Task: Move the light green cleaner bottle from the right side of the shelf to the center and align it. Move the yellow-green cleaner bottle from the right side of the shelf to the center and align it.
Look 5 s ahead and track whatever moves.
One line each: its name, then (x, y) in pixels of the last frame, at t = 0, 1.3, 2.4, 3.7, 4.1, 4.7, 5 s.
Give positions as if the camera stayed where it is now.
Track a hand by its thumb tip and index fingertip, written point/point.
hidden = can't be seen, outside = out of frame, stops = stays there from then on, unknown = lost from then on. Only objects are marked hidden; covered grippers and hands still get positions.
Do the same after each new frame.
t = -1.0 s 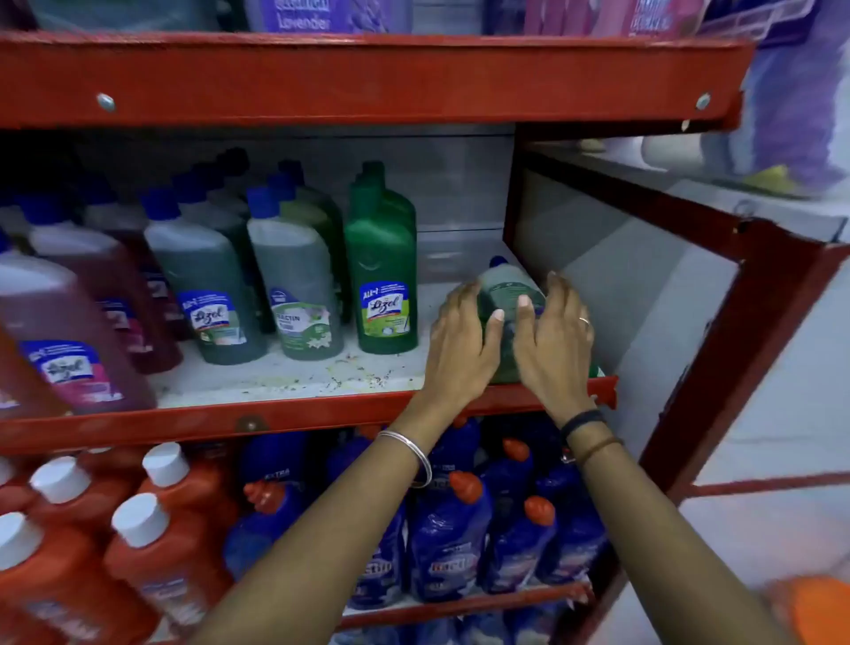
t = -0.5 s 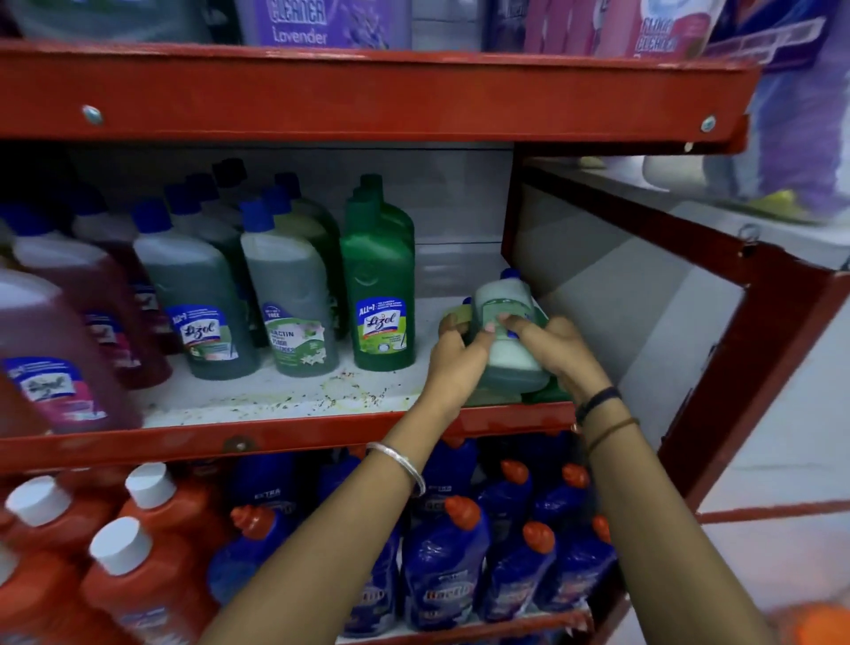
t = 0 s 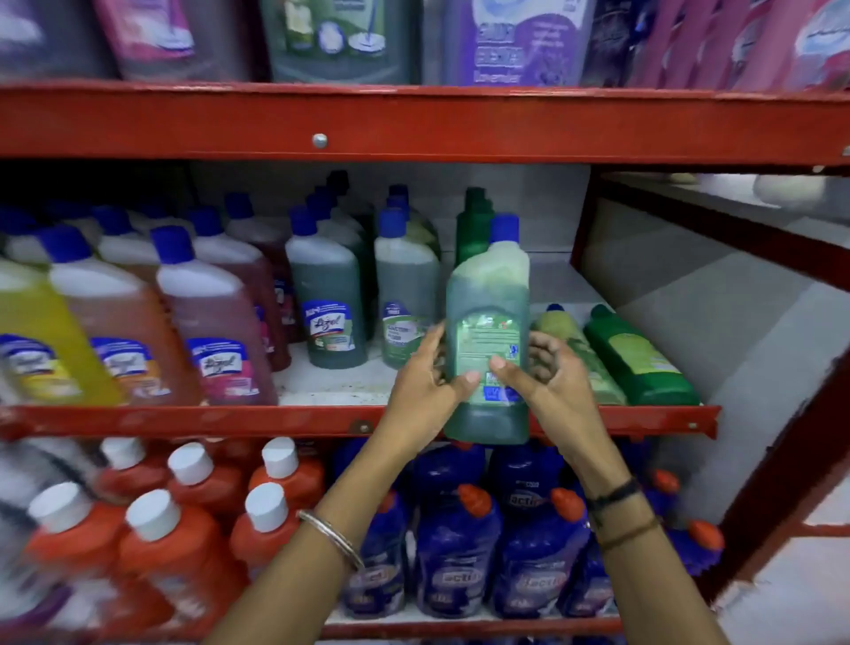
light green cleaner bottle with blue cap: (487, 339) (335, 320) (318, 319) stops
yellow-green cleaner bottle with blue cap: (576, 350) (576, 350) (570, 346) (411, 314) (412, 314) (415, 318) (409, 315)
left hand: (481, 374)/(462, 325) (347, 386)/(298, 322) (566, 360)/(545, 367) (403, 366)/(381, 333) (420, 381)/(389, 357) (406, 393)/(395, 332) (399, 394)/(370, 334)
right hand: (490, 358)/(511, 336) (329, 356)/(343, 321) (586, 361)/(600, 382) (413, 353)/(426, 317) (398, 345)/(406, 333) (421, 341)/(421, 316) (423, 336)/(422, 309)

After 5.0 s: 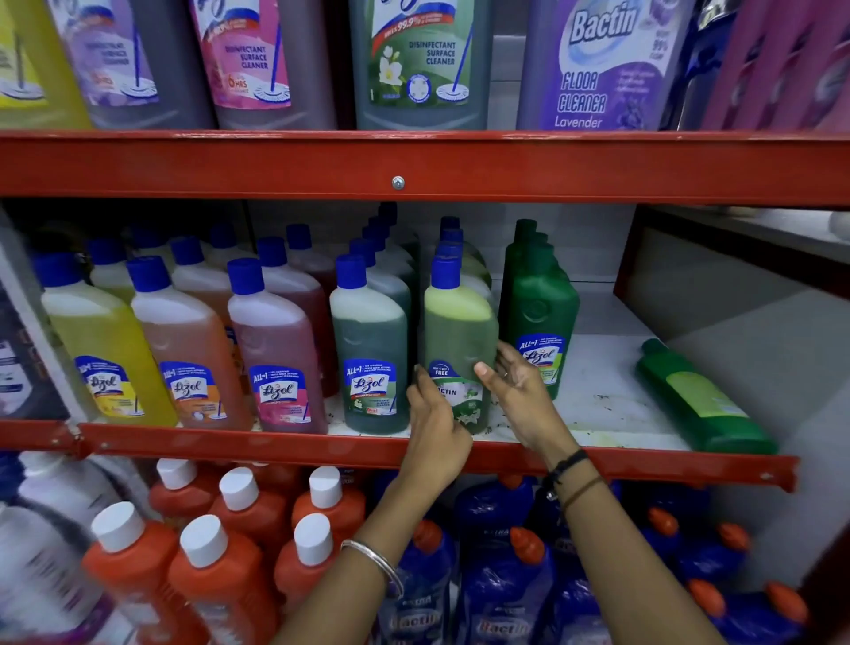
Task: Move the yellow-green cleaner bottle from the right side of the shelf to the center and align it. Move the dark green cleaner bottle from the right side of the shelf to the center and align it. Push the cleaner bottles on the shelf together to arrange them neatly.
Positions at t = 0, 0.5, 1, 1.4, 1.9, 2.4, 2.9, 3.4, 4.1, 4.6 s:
yellow-green cleaner bottle with blue cap: (460, 348) (459, 351) (459, 351) (459, 351) (459, 351) (459, 351) (459, 351) (459, 351) (459, 359) (453, 365)
dark green cleaner bottle with green cap: (703, 400) (703, 400) (695, 383) (594, 342) (553, 352) (562, 356) (552, 353) (560, 363) stops
left hand: (447, 428)/(419, 366) (643, 401)/(627, 372) (709, 408)/(653, 379) (592, 402)/(554, 350) (548, 410)/(518, 378) (533, 417)/(514, 360) (523, 428)/(509, 352) (523, 420)/(504, 377) (434, 400)/(418, 357) (340, 391)/(337, 364)
right hand: (474, 370)/(472, 342) (687, 394)/(689, 374) (710, 391)/(707, 392) (609, 378)/(619, 343) (558, 386)/(572, 358) (559, 378)/(571, 356) (582, 371)/(562, 369) (613, 388)/(601, 384) (513, 383)/(497, 367) (417, 425)/(406, 379)

